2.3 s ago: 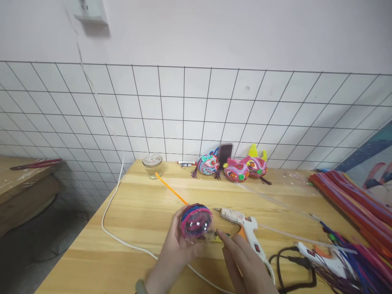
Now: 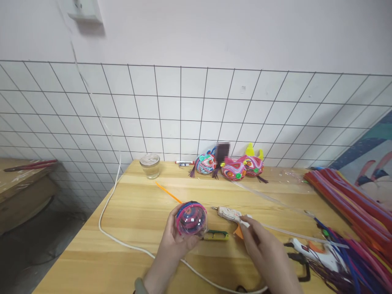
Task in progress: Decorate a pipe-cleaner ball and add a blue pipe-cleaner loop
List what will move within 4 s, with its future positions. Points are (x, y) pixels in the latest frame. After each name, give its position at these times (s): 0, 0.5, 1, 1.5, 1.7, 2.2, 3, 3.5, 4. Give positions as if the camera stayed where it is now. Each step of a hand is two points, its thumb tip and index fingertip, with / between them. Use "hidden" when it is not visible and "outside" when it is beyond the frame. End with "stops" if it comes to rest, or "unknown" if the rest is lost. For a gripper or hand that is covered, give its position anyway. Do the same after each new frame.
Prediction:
clear ball wrapped in pipe cleaners: (191, 220) (191, 219) (193, 222) (192, 222) (191, 221) (188, 219) (186, 217) stops
white hot glue gun with orange trigger: (243, 222) (243, 222) (243, 224) (245, 226) (246, 220) (249, 212) (245, 214) (243, 215) (240, 219)
left hand: (199, 236)/(185, 207) (198, 234)/(184, 207) (200, 240)/(186, 209) (200, 239)/(186, 209) (200, 239)/(186, 209) (198, 233)/(182, 207) (197, 230)/(179, 206) (197, 230)/(180, 206) (194, 227)/(177, 205)
right hand: (244, 230)/(239, 223) (252, 234)/(259, 250) (244, 233)/(250, 242) (244, 229)/(251, 244) (245, 227)/(250, 237) (245, 226)/(249, 232) (241, 222)/(245, 228) (240, 222)/(241, 229) (238, 222)/(240, 234)

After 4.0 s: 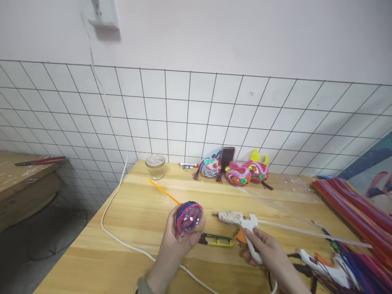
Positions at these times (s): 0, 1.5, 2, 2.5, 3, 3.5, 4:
left hand: (201, 230)/(183, 207) (194, 226)/(179, 205) (193, 226)/(179, 204) (194, 226)/(178, 204) (195, 226)/(178, 205) stops

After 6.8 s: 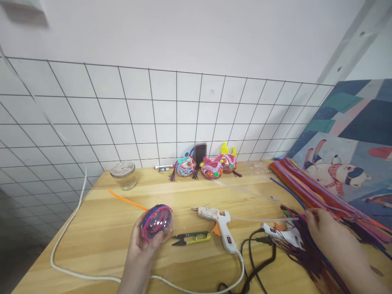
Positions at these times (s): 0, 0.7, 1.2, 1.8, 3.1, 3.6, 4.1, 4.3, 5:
clear ball wrapped in pipe cleaners: (157, 223) (154, 223) (154, 225) (156, 226) (162, 228) stops
blue pipe cleaner: (296, 198) (250, 202) (220, 236) (200, 234) (200, 218) (189, 217) (182, 217) (181, 214) (169, 207)
left hand: (162, 229)/(151, 212) (159, 228)/(148, 211) (161, 229)/(147, 212) (163, 231)/(152, 212) (166, 240)/(162, 213) (164, 235)/(163, 214) (157, 228)/(165, 217) stops
right hand: (307, 215)/(307, 217) (259, 212)/(257, 208) (229, 234)/(227, 244) (207, 228)/(207, 237) (210, 217)/(205, 221) (197, 218)/(192, 216) (191, 219)/(187, 218) (189, 215)/(186, 216) (177, 211)/(174, 209)

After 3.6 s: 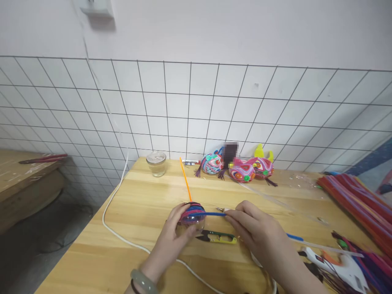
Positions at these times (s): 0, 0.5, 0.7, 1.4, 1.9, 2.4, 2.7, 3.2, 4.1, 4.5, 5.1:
clear ball wrapped in pipe cleaners: (193, 217) (193, 217) (193, 217) (194, 218) (193, 216) (188, 215) (188, 215) (187, 214) (184, 204) stops
blue pipe cleaner: (219, 214) (212, 212) (211, 209) (199, 200) (196, 205) (191, 208) (192, 211) (190, 206) (192, 202) (191, 203) (192, 208)
left hand: (193, 225)/(192, 205) (186, 216)/(193, 208) (187, 216)/(193, 207) (187, 218)/(194, 208) (187, 219)/(194, 208) (185, 217)/(192, 207) (186, 218)/(191, 205) (185, 217)/(188, 205) (185, 215)/(188, 215) (187, 217)/(189, 211) (191, 220)/(190, 204)
right hand: (231, 218)/(224, 215) (224, 217)/(218, 215) (223, 213)/(217, 213) (209, 206)/(204, 203) (206, 212)/(202, 213) (202, 214)/(197, 214) (199, 214)/(195, 211) (200, 214)/(197, 217) (204, 212)/(199, 209) (204, 217)/(196, 208) (201, 227)/(191, 210)

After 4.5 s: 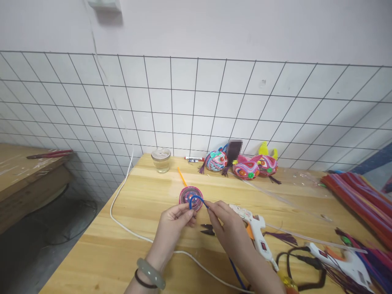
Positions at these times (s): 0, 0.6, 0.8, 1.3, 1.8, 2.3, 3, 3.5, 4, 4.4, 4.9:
blue pipe cleaner: (198, 198) (198, 202) (198, 203) (199, 204) (200, 205) (200, 207) (200, 208) (200, 214) (201, 213) (205, 210) (205, 210)
right hand: (211, 211)/(202, 202) (208, 220)/(197, 205) (208, 222)/(196, 204) (207, 224)/(195, 207) (207, 225)/(196, 208) (210, 222)/(197, 206) (211, 217)/(201, 214) (211, 218)/(203, 218) (212, 217)/(207, 222) (215, 212)/(210, 215) (216, 212)/(211, 215)

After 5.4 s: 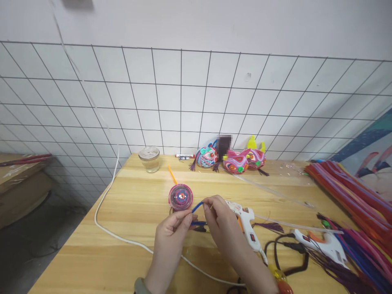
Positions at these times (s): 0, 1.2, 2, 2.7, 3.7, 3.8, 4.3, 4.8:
blue pipe cleaner: (197, 207) (195, 208) (194, 209) (193, 211) (198, 215) (198, 214) (194, 213) (199, 215)
left hand: (194, 216)/(194, 213) (199, 219)/(202, 222) (194, 219)/(195, 227) (194, 222)/(194, 225) (198, 228)/(197, 230) (198, 228)/(196, 230) (197, 225)/(193, 229) (201, 228)/(199, 230)
right hand: (206, 206)/(202, 209) (204, 203)/(203, 205) (203, 207)/(205, 207) (198, 213)/(195, 211) (195, 222)/(194, 223) (194, 223)/(194, 222) (196, 212)/(191, 213) (193, 223)/(195, 228)

